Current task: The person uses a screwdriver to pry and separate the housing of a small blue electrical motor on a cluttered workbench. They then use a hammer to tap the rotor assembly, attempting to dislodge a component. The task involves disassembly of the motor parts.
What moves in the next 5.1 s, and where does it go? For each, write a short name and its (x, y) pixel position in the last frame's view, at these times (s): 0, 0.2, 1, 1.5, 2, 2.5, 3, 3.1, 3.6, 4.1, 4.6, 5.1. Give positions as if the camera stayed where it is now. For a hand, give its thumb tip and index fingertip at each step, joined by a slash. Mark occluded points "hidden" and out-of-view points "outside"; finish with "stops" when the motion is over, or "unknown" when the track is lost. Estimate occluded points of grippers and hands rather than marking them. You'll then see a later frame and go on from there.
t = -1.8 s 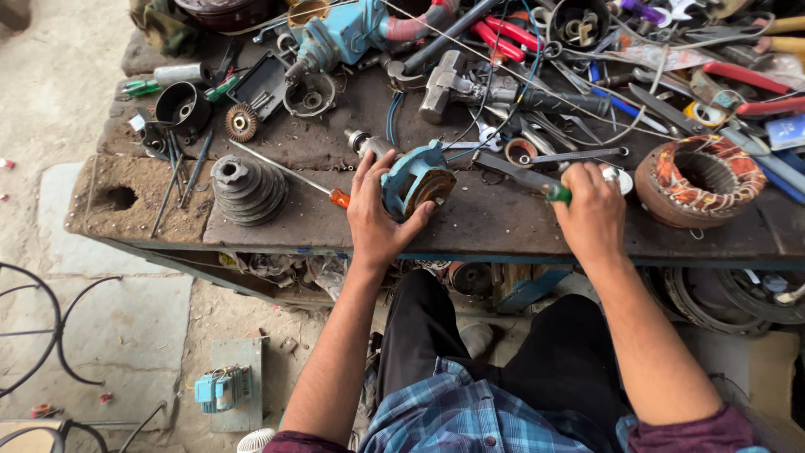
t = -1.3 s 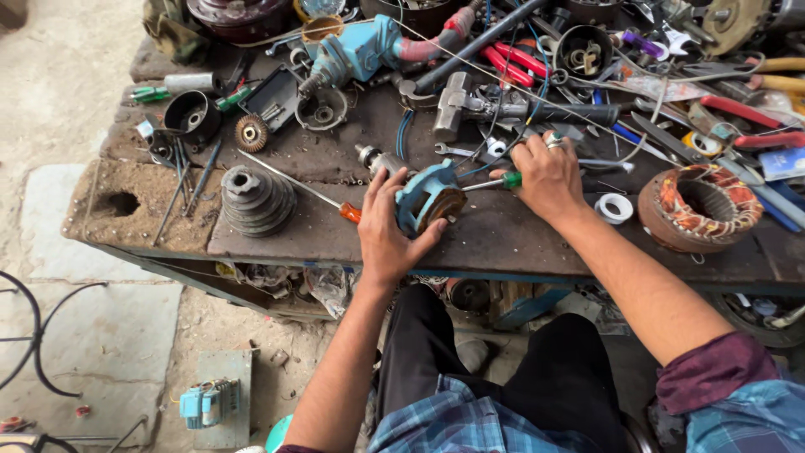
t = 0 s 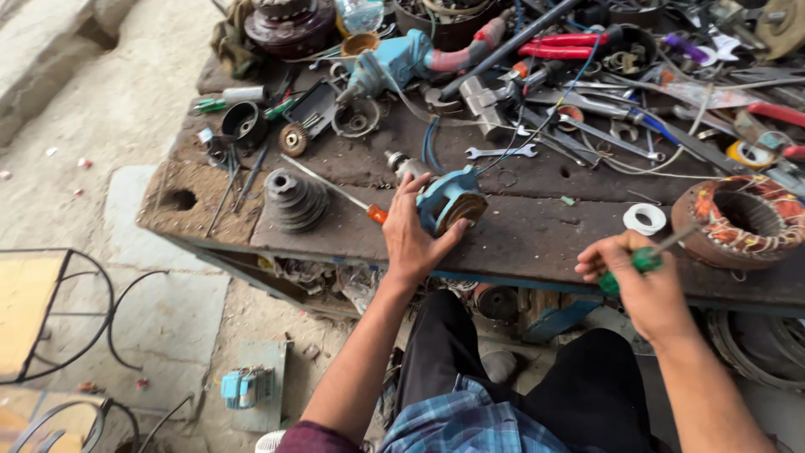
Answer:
blue motor housing with rotor: (449, 201) (461, 215) (470, 221) (464, 222) (471, 220) (474, 217) (476, 210) (477, 211) (476, 213) (480, 213) (477, 213) (474, 218)
green-handled screwdriver: (645, 259) (646, 279) (520, 306) (514, 308) (499, 309) (493, 304) (511, 300) (505, 301) (484, 297) (484, 292) (523, 301) (513, 310)
left hand: (461, 221)/(426, 182) (478, 235)/(440, 192) (478, 246)/(446, 204) (472, 249)/(467, 203) (482, 232)/(470, 201) (484, 229)/(473, 196) (484, 222)/(470, 197) (485, 221)/(473, 196) (483, 226)/(474, 194) (484, 227)/(477, 191) (481, 230)/(478, 187) (479, 239)/(471, 197)
right hand: (607, 244)/(599, 257) (612, 264)/(608, 278) (523, 317)/(512, 296) (518, 303)/(499, 305) (503, 301)/(487, 299) (492, 301)/(481, 292) (519, 289)/(500, 295) (510, 294)/(494, 296) (489, 299)/(475, 293) (484, 296)/(475, 285) (534, 286)/(513, 300) (524, 304)/(504, 312)

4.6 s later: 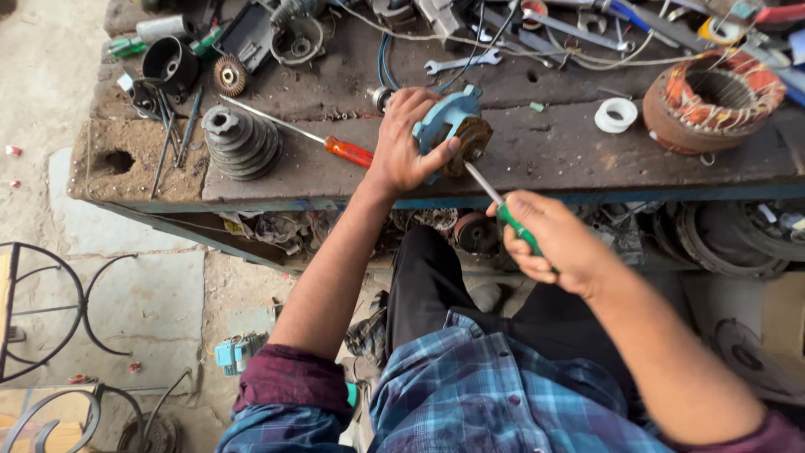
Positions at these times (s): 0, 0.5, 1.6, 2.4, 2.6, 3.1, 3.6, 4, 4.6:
green-handled screwdriver: (506, 214) (496, 227) (754, 113) (526, 217) (499, 224) (526, 175) (512, 190) (507, 190) (522, 155)
copper-wound stator: (712, 102) (712, 102) (742, 79) (719, 90) stops
left hand: (456, 145)/(447, 101) (455, 154)/(441, 113) (455, 145)/(441, 106) (449, 115)/(422, 116) (464, 115)/(436, 101) (458, 118)/(439, 109) (459, 124)/(444, 111) (463, 134)/(440, 120) (459, 134)/(451, 120)
right hand: (515, 197)/(495, 215) (506, 218)/(487, 231) (714, 138)/(775, 133) (509, 224)/(516, 233) (485, 233)/(492, 242) (519, 184)/(537, 168) (503, 193)/(521, 191) (497, 201)/(535, 213) (515, 183)/(558, 163)

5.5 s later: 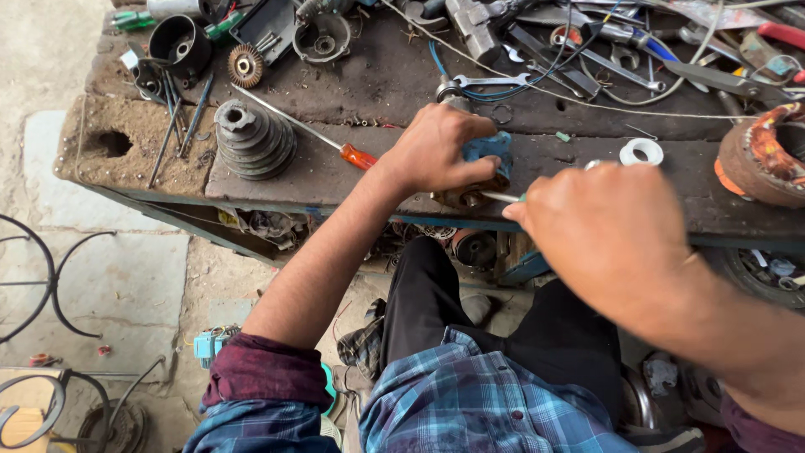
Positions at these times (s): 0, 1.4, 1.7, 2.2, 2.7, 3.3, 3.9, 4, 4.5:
blue motor housing with rotor: (484, 156) (488, 154) (494, 153) (492, 152) (492, 154) (494, 161) (492, 169) (492, 173) (510, 170)
green-handled screwdriver: (522, 200) (562, 217) (549, 208) (558, 204) (561, 189) (557, 185) (540, 257) (528, 278) (551, 323)
left hand: (492, 165)/(487, 137) (518, 176)/(479, 146) (528, 156)/(492, 134) (512, 167)/(477, 153) (502, 162)/(479, 149) (501, 159)/(484, 148) (495, 167)/(490, 148) (494, 170)/(497, 145) (528, 188)/(520, 115)
right hand: (515, 227)/(570, 222) (540, 222)/(578, 223) (536, 228)/(591, 230) (542, 228)/(592, 214) (546, 217)/(604, 192) (545, 207)/(593, 185) (528, 265)/(546, 258) (521, 287)/(532, 282) (543, 330)/(545, 339)

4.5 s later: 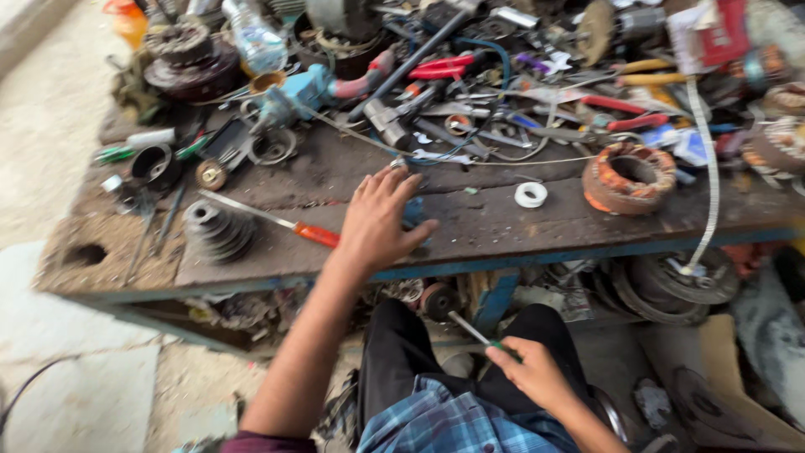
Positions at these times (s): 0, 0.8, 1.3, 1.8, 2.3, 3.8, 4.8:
blue motor housing with rotor: (411, 211) (365, 209) (365, 209) (365, 209) (365, 209) (403, 214) (404, 206)
green-handled screwdriver: (496, 346) (470, 345) (464, 349) (470, 358) (470, 357) (453, 288) (451, 241)
left hand: (432, 224)/(413, 174) (409, 327)/(428, 274) outside/(574, 410) outside/(604, 400) outside/(599, 380) (383, 206)/(373, 183) (386, 197)/(384, 192)
right hand: (490, 353)/(495, 363) (466, 356)/(470, 348) (459, 361)/(466, 353) (465, 371)/(471, 363) (465, 369)/(471, 361) (455, 300)/(458, 277) (455, 254)/(441, 235)

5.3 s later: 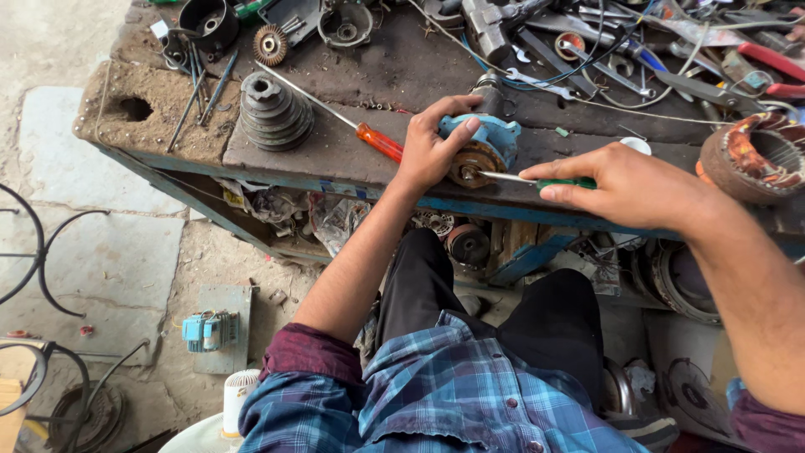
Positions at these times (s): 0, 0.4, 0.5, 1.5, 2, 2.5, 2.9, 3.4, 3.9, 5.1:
blue motor housing with rotor: (479, 141) (468, 148) (468, 148) (468, 148) (468, 148) (468, 148) (483, 146) (489, 155) (485, 150) (483, 152)
green-handled screwdriver: (545, 184) (572, 188) (584, 189) (596, 181) (531, 190) (536, 253) (505, 241) (488, 249) (503, 244) (528, 224)
left hand: (477, 122)/(472, 100) (573, 209)/(585, 130) (580, 211)/(595, 127) (573, 176)/(567, 183) (561, 194)/(554, 194) (525, 254)/(535, 234) (508, 140)/(508, 85) (522, 151)/(528, 118) (518, 160)/(506, 117) (522, 129)/(481, 103)
right hand: (542, 198)/(524, 178) (594, 122)/(587, 137) (611, 114)/(594, 140) (605, 198)/(656, 107) (576, 178)/(574, 177) (525, 257)/(520, 239) (517, 255)/(496, 258) (493, 254)/(477, 255) (516, 238)/(492, 256) (541, 217)/(522, 248)

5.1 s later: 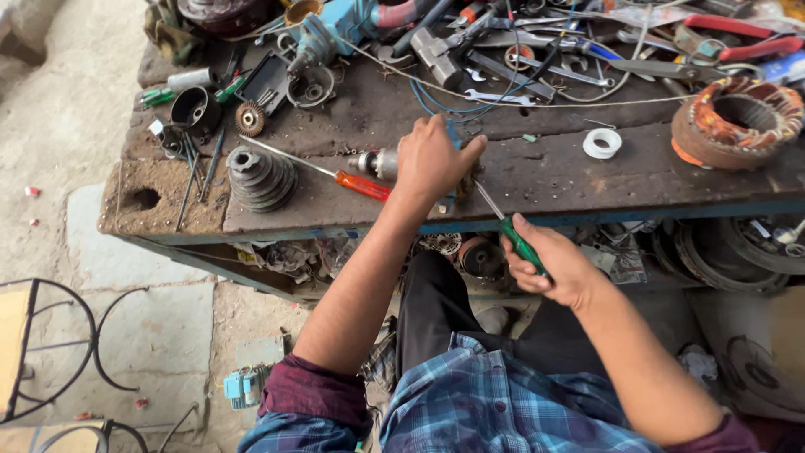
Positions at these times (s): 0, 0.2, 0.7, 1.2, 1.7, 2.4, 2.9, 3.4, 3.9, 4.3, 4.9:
blue motor housing with rotor: (453, 170) (457, 162) (447, 171) (444, 177) (439, 176) (444, 173) (447, 172) (449, 172) (453, 186) (458, 180) (462, 184)
green-handled screwdriver: (509, 226) (517, 225) (521, 225) (491, 247) (463, 247) (494, 243) (474, 249) (473, 248) (478, 234) (516, 280) (636, 267)
left hand: (482, 141)/(442, 126) (485, 128)/(440, 105) (454, 171)/(444, 151) (440, 180)/(439, 153) (441, 179)/(436, 154) (452, 193)/(440, 165) (458, 185)/(436, 169) (460, 182)/(434, 170) (478, 191)/(451, 164) (466, 195)/(454, 163) (467, 198)/(452, 172)
right hand: (520, 217)/(510, 251) (526, 215)/(517, 247) (521, 213)/(532, 249) (498, 235)/(493, 265) (471, 242)/(456, 260) (505, 230)/(497, 266) (491, 238)/(467, 266) (490, 242)/(466, 268) (496, 226)/(466, 249) (527, 276)/(509, 298) (644, 266)/(625, 284)

